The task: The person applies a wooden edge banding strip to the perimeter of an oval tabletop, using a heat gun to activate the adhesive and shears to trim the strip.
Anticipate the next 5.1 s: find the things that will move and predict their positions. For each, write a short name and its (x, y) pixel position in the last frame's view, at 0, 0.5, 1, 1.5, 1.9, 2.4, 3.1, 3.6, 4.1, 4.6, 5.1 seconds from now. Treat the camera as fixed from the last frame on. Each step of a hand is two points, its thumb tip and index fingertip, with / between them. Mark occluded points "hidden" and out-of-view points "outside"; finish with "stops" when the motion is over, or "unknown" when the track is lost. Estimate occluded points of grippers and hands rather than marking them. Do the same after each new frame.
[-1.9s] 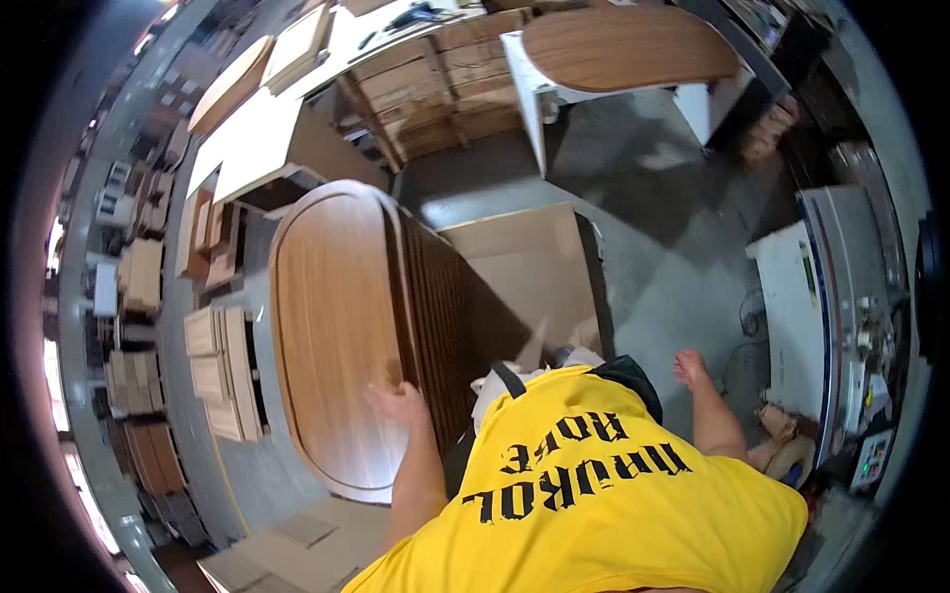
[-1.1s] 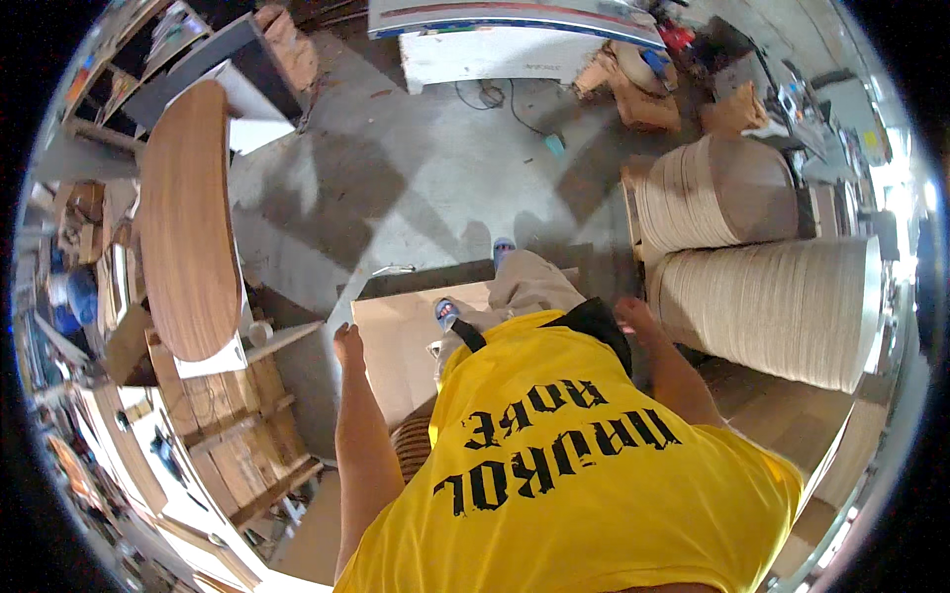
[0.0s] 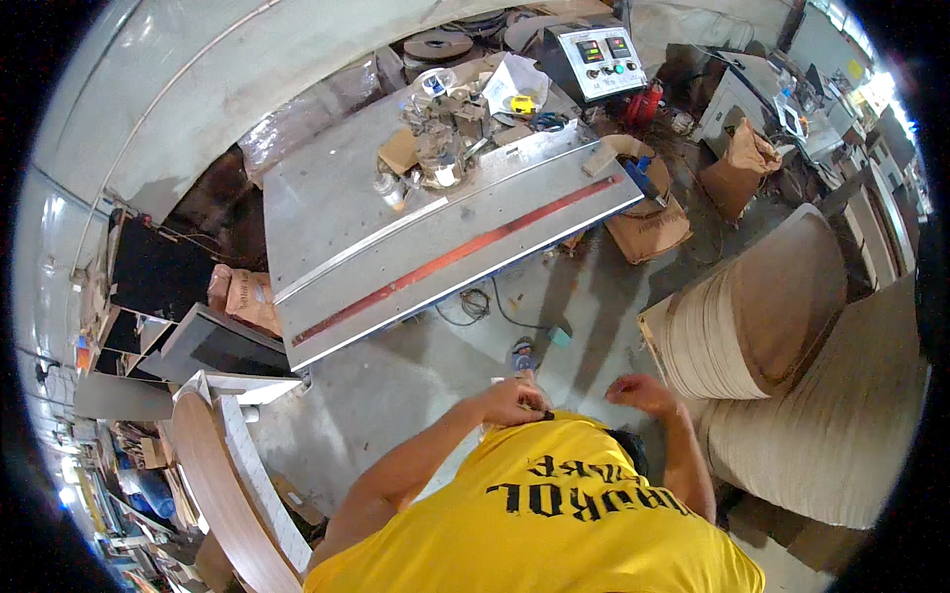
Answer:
small beige block: (598, 160) (598, 160) (598, 160) (598, 160) (598, 160) (581, 175) hidden hidden hidden hidden hidden
left hand: (541, 418)/(541, 409) (539, 353)/(538, 354) (534, 375)/(532, 377) (517, 374)/(515, 377) (495, 391)/(497, 389) (515, 368)/(516, 369) (504, 358)/(507, 362) (465, 372)/(477, 376) (478, 370)/(483, 378) (490, 370)/(490, 374) (476, 375)/(477, 397)
right hand: (611, 396)/(608, 394) (567, 343)/(568, 340) (547, 356)/(546, 351) (530, 363)/(527, 362) (577, 209)/(573, 198) (595, 186)/(581, 168) (501, 252)/(498, 250) (499, 360)/(504, 357) (495, 365)/(500, 360) (519, 339)/(522, 338) (674, 260)/(672, 276)

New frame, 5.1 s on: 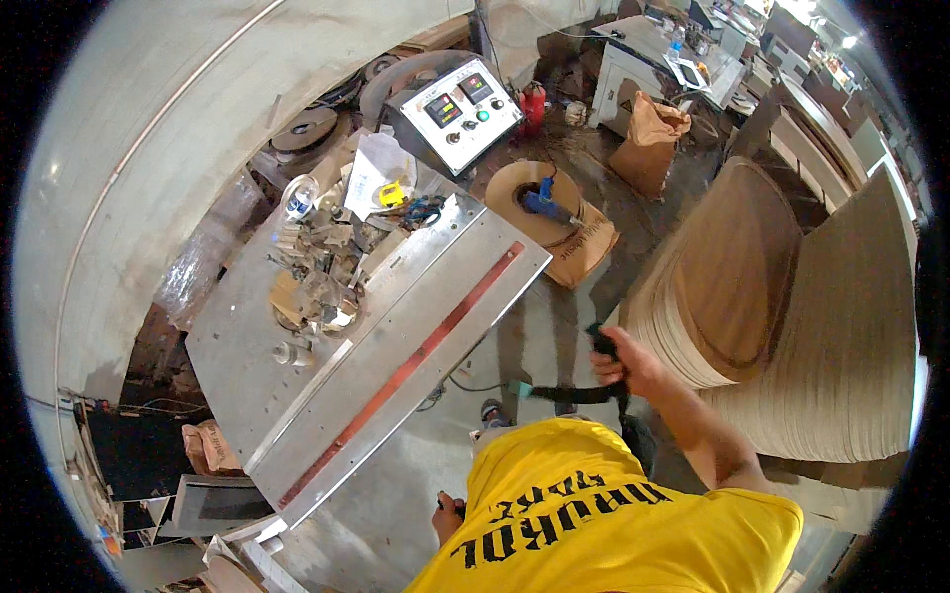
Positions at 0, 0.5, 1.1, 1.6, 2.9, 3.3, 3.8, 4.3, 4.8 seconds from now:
left hand: (448, 490)/(457, 505) (429, 450)/(425, 459) (500, 447)/(486, 459) (464, 431)/(463, 442) (457, 421)/(451, 434) (461, 435)/(472, 444) (490, 452)/(503, 457) (502, 453)/(511, 458) (510, 448)/(517, 447)
right hand: (601, 330)/(604, 351) (639, 412)/(646, 418) (641, 439)/(645, 437) (647, 406)/(650, 416) (578, 375)/(576, 388) (564, 367)/(567, 373) (516, 425)/(521, 426) (510, 436)/(516, 435) (510, 440)/(510, 439)

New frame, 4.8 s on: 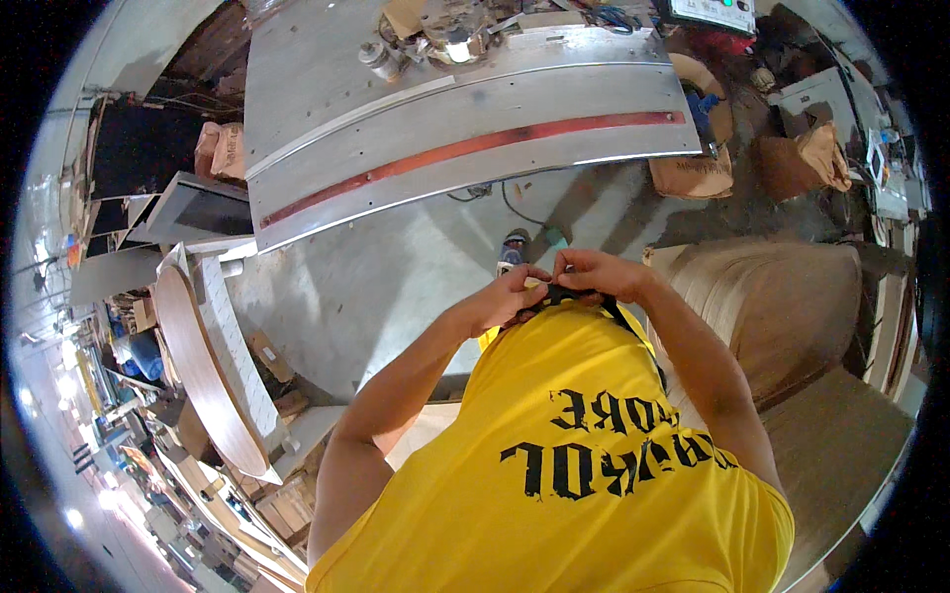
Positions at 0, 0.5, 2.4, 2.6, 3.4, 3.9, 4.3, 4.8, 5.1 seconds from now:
left hand: (548, 288)/(551, 292) (539, 286)/(546, 281) (537, 306)/(533, 300) (562, 312)/(559, 302) (540, 296)/(536, 286) (566, 305)/(556, 295) (577, 302)/(574, 285) (597, 308)/(597, 297) (568, 307)/(571, 297)
right hand: (557, 280)/(556, 280) (541, 289)/(539, 288) (597, 280)/(604, 277) (657, 337)/(650, 346) (626, 330)/(623, 324) (619, 331)/(615, 326) (631, 338)/(629, 323) (641, 339)/(650, 328) (641, 355)/(645, 350)

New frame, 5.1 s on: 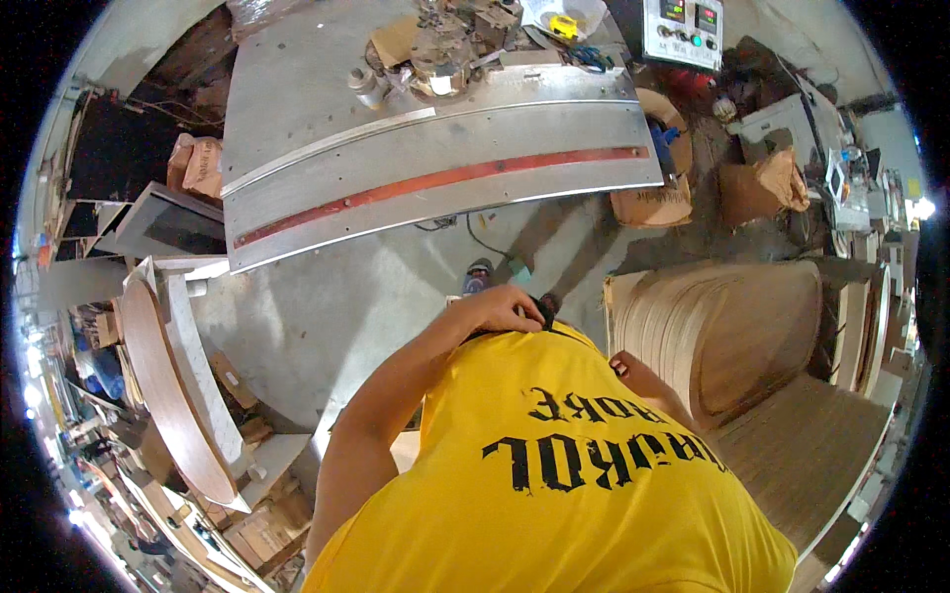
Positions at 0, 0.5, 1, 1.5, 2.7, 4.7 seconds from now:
oval wooden tabletop with raised rim: (760, 338) (760, 338) (760, 338) (760, 338) (760, 338) (715, 330)
left hand: (537, 330)/(539, 321) (524, 331)/(520, 325) (524, 323)/(516, 317) (458, 301)/(465, 293) (618, 197)/(629, 171) (569, 323)/(564, 307)
right hand: (608, 374)/(611, 368) (560, 326)/(549, 313) (531, 309)/(529, 303) (553, 273)/(554, 268) (689, 327)/(705, 333) (658, 393)/(674, 404)

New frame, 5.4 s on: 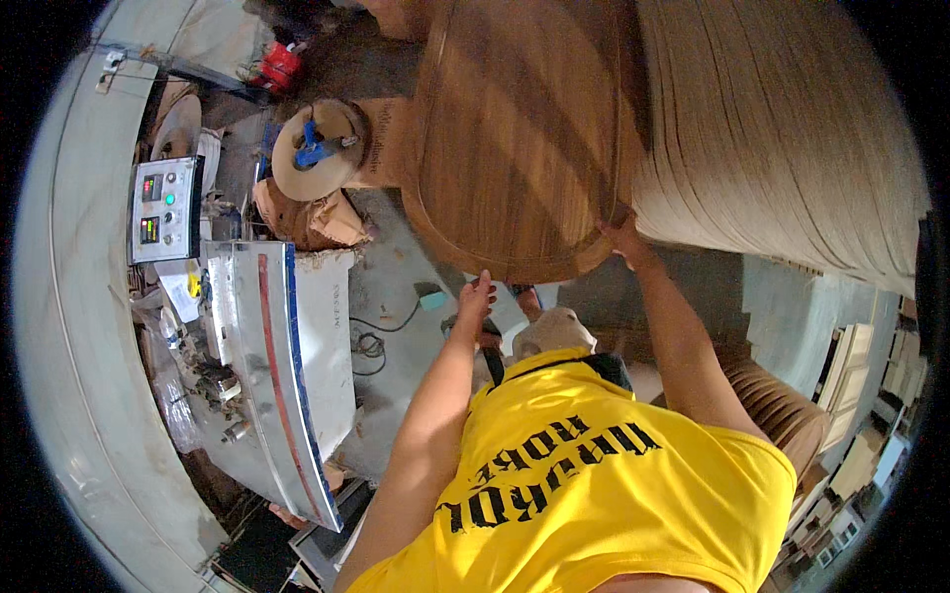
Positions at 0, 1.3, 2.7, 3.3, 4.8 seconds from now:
oval wooden tabletop with raised rim: (520, 130) (406, 283) (348, 360) (336, 335) (305, 396)
left hand: (488, 270)/(488, 279) (321, 429)/(334, 442) (327, 483)/(333, 506) (296, 455)/(286, 467) (287, 454)/(280, 449)
right hand: (596, 219)/(626, 208) (593, 139)/(582, 138) (465, 216)/(463, 213) (451, 192)/(452, 197) (194, 187)/(206, 169)

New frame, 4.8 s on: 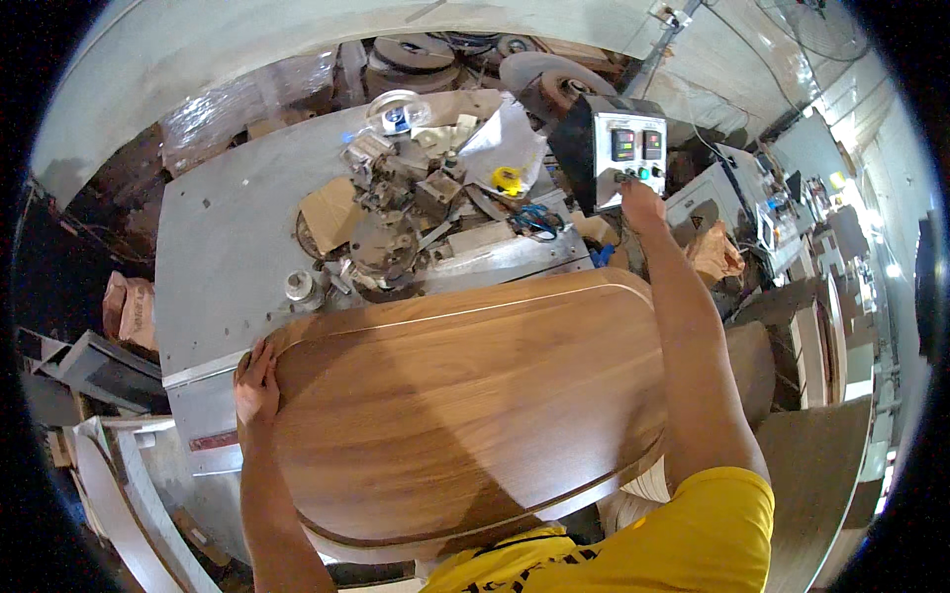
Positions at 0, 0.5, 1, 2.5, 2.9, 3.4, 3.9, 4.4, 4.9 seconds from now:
oval wooden tabletop with raised rim: (472, 415) (461, 411) (463, 414) (463, 410) (470, 415) (467, 413) (463, 426) (447, 422) (407, 423)
left hand: (268, 362)/(268, 346) (271, 363)/(268, 347) (279, 351)/(277, 336) (274, 360)/(265, 339) (268, 367)/(260, 346) (264, 367)/(254, 345) (280, 381)/(261, 357) (258, 378)/(241, 357) (310, 333)/(298, 295)
right hand: (622, 183)/(629, 189) (637, 340)/(648, 325) (612, 456)/(592, 455) (617, 444)/(596, 437) (644, 457)/(632, 452) (629, 452)/(617, 440) (654, 448)/(644, 440) (646, 446)/(635, 440) (613, 477)/(601, 472)

